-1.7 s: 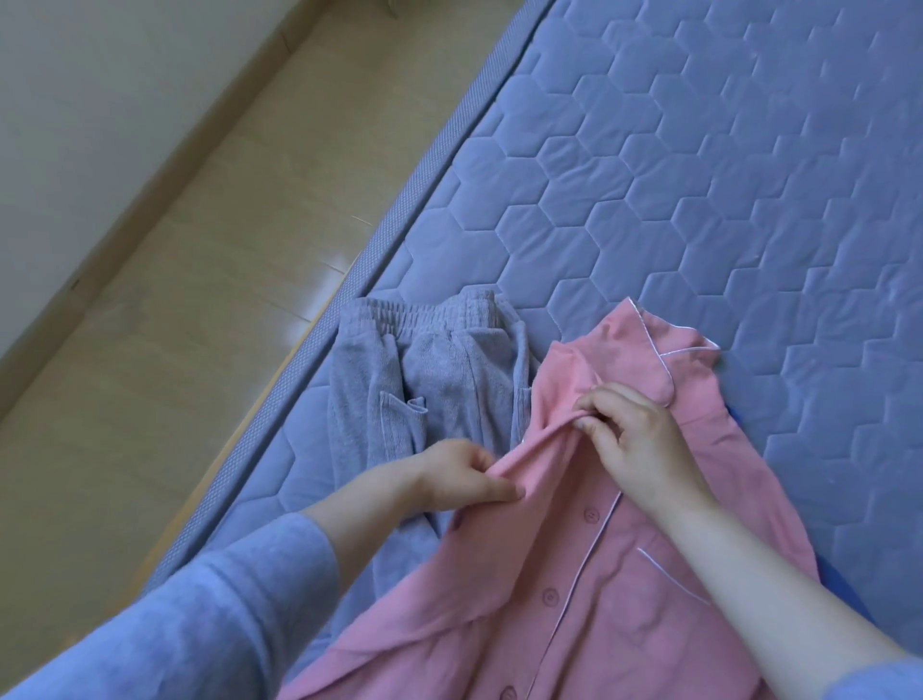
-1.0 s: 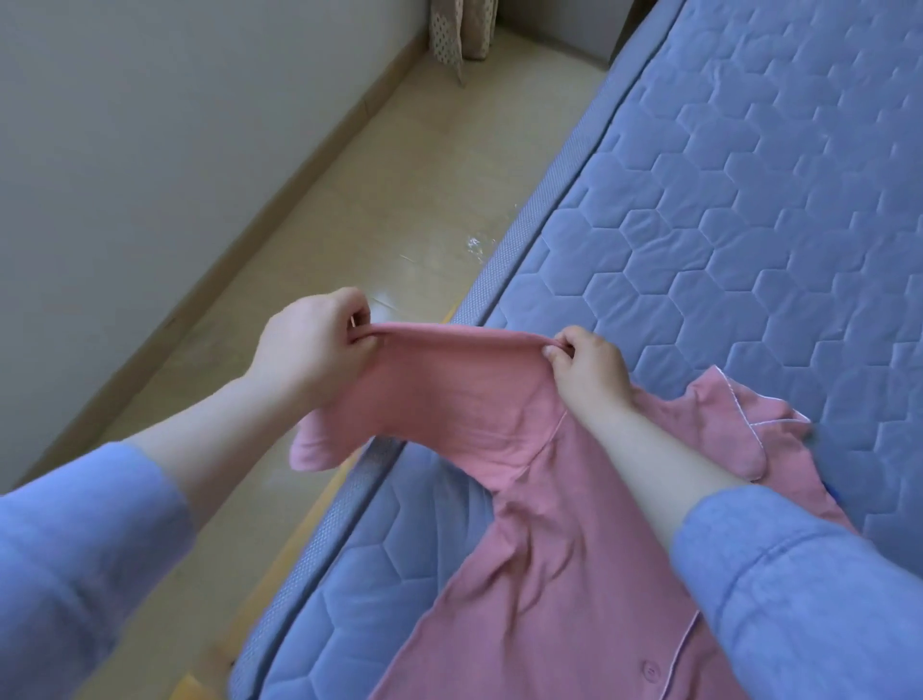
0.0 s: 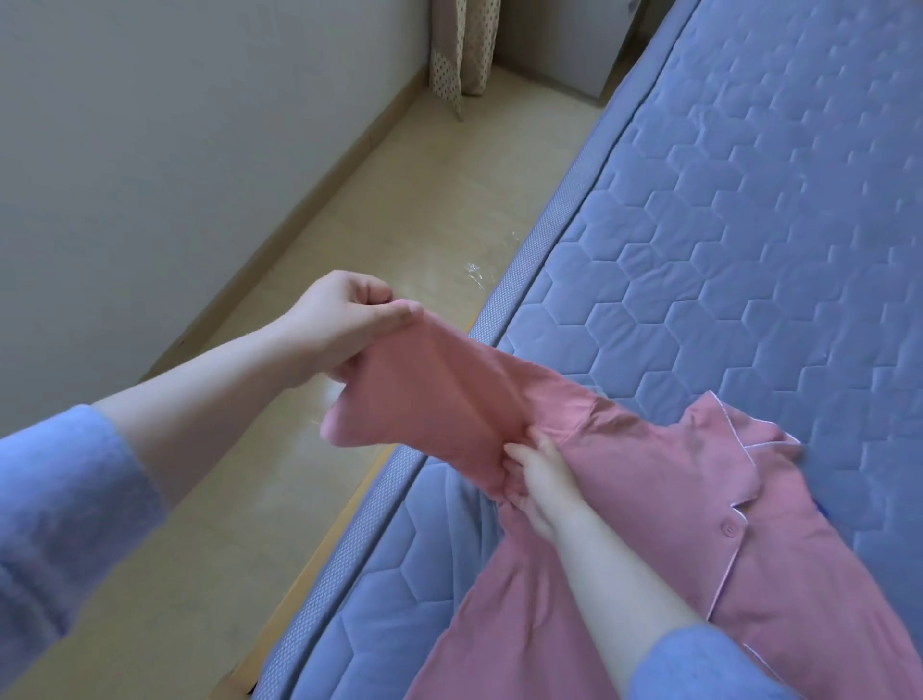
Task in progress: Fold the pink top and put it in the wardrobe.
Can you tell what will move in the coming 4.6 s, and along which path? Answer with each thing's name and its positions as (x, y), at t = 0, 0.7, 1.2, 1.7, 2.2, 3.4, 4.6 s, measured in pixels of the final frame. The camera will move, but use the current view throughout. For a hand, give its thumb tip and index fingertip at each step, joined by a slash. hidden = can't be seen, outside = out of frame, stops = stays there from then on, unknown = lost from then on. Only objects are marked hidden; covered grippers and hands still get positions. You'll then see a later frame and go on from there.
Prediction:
pink pajama top: (699, 585) (733, 663) (681, 659) (694, 654) (695, 659) (674, 641) (707, 664)
left hand: (419, 306)/(400, 332) (589, 446)/(605, 442) (523, 528)/(501, 484) (506, 513)/(516, 504) (503, 515)/(509, 514) (546, 512)/(527, 511) (693, 506)/(706, 493)
right hand: (502, 447)/(522, 424) (727, 552)/(724, 552) (648, 533)/(643, 508) (854, 651)/(791, 617) (647, 485)/(661, 448) (593, 385)/(599, 404) (840, 606)/(844, 606)

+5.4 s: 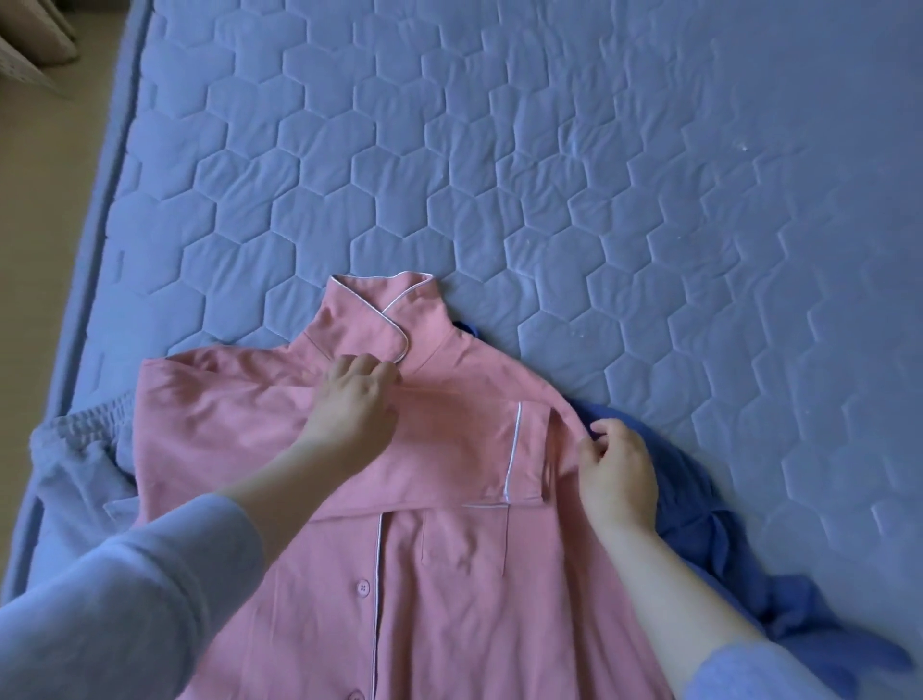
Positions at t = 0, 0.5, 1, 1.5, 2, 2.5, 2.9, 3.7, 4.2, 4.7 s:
pink pajama top: (389, 548) (449, 578) (459, 546) (470, 551) (506, 546) (570, 572) (695, 505) (772, 528) (781, 601) outside
left hand: (388, 404)/(393, 376) (571, 425)/(593, 392) (595, 394)/(585, 387) (634, 426)/(620, 406) (648, 408)/(640, 406) (752, 465)/(749, 429) (831, 478)/(824, 464) outside outside (876, 298)/(884, 296)
right hand: (586, 434)/(595, 428) (629, 528)/(636, 542) (685, 465)/(694, 466) (694, 510)/(715, 541) (772, 449)/(788, 438) (772, 575)/(809, 612) outside outside outside outside

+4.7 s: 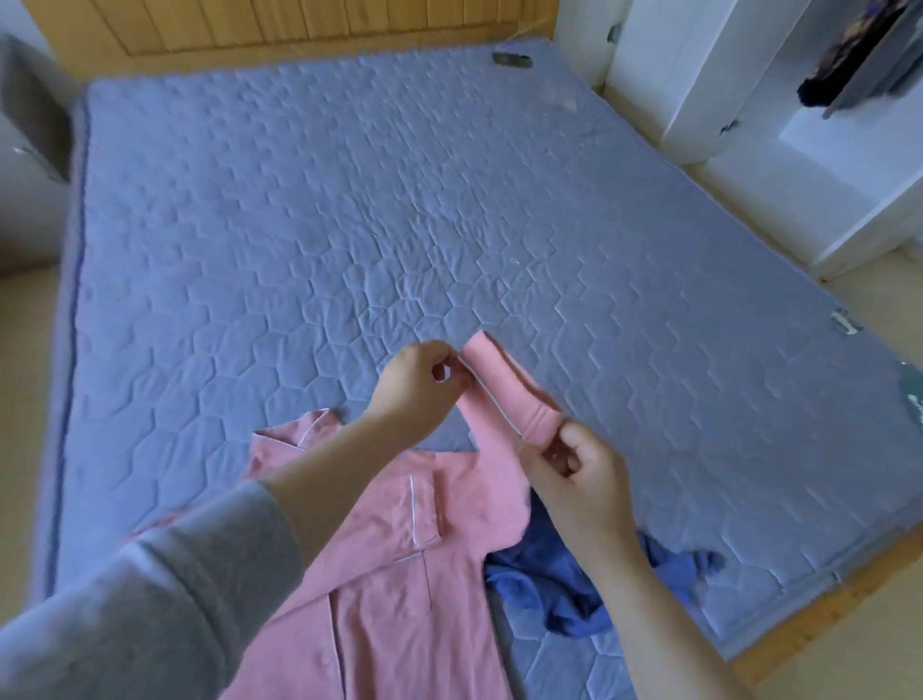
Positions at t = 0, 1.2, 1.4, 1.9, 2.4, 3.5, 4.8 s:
pink pajama top: (368, 613) (263, 671) (266, 648) (284, 629) (274, 628) (303, 605) (317, 549)
left hand: (463, 375)/(458, 376) (148, 579)/(136, 590) (132, 564)/(118, 594) (153, 605)/(141, 592) (128, 567)/(114, 555) (225, 536)/(193, 525) (175, 493)/(155, 503)
right hand: (522, 448)/(535, 460) (231, 612)/(222, 596) (257, 572)/(256, 556) (246, 525)/(248, 524) (287, 525)/(285, 491) (365, 476)/(384, 463) (379, 443)/(403, 398)

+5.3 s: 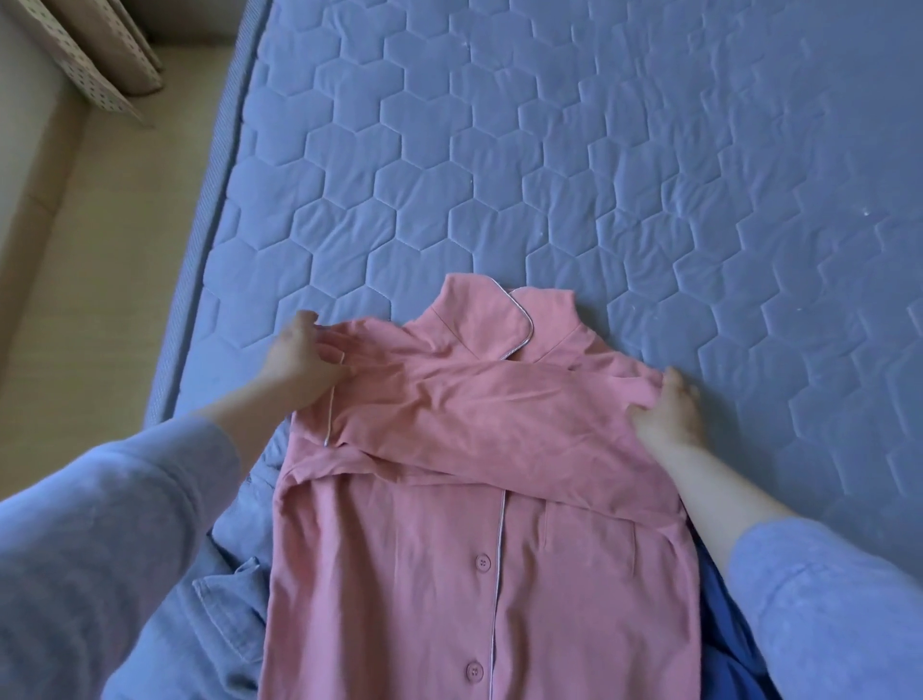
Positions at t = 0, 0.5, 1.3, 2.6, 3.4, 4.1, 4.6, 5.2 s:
pink pajama top: (487, 534) (486, 520) (492, 646) outside outside outside outside outside
left hand: (350, 371)/(320, 323) (376, 372)/(359, 355) (328, 471)/(314, 456) outside (316, 530)/(312, 544) (324, 539)/(288, 551) (318, 689)/(335, 670) outside
right hand: (631, 409)/(666, 378) (628, 388)/(657, 394) (736, 524)/(770, 527) outside (685, 613)/(682, 645) (663, 650)/(658, 646) outside outside

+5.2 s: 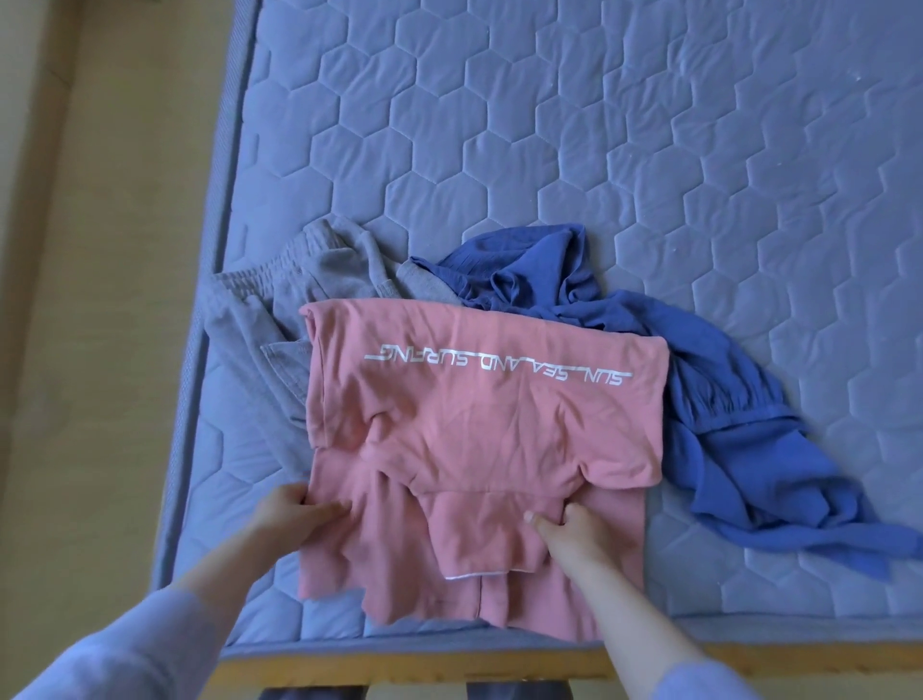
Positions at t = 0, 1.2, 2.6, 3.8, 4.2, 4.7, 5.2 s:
pink pajama top: (476, 462) (463, 469) (455, 460) (478, 451) (509, 469) (525, 482) (515, 473)
left hand: (348, 503)/(334, 505) (398, 589)/(364, 618) (318, 292)/(301, 303) (495, 341)/(486, 299) (630, 353)/(625, 319) (655, 354)/(646, 338) (630, 314)/(619, 314)
right hand: (527, 510)/(552, 529) (617, 606)/(650, 602) (542, 365)/(561, 341) (613, 377)/(640, 353) (645, 451)/(656, 474) (637, 463)/(642, 472) (625, 467)/(641, 465)

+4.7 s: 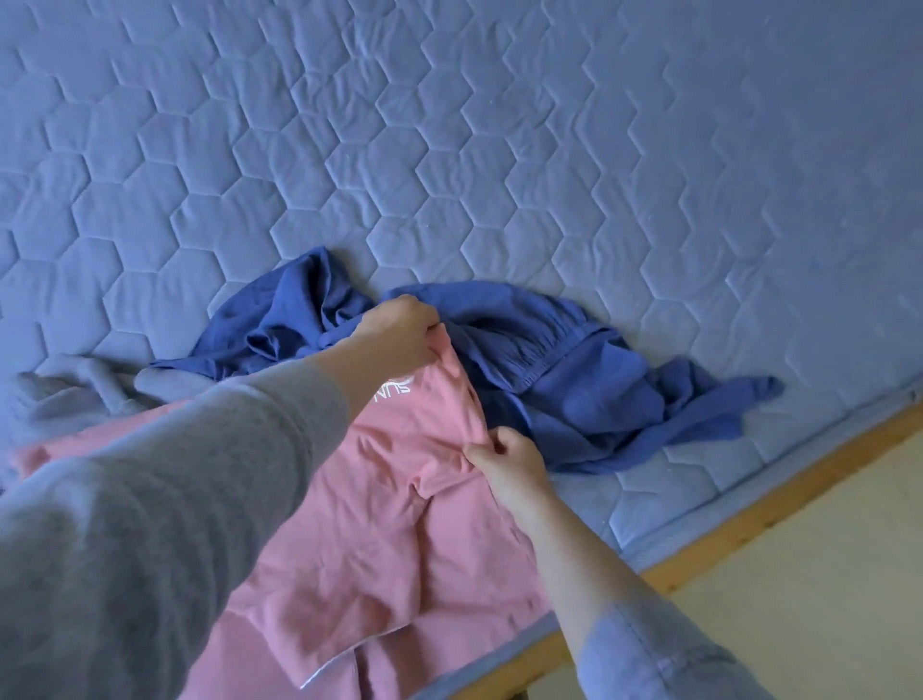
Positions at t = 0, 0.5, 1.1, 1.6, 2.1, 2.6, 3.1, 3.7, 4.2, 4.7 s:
pink pajama top: (353, 534) (284, 555) (100, 621) (127, 593) (148, 570) (157, 585) (175, 581) (156, 599) (170, 591) (107, 595)
left hand: (435, 337)/(428, 324) (342, 327)/(334, 331) outside (32, 488)/outside (29, 480)/(46, 491) (112, 655)/(110, 668) (86, 677)/(94, 679) (61, 614)/(45, 634) (60, 592)/(73, 625) outside
right hand: (466, 451)/(473, 458) (406, 482)/(415, 474) (40, 650)/(49, 618) (58, 629)/(73, 580) (98, 627)/(140, 593) outside (189, 670)/(183, 642) (216, 565)/(225, 557) (214, 590)/(255, 561) (170, 583)/(228, 539)

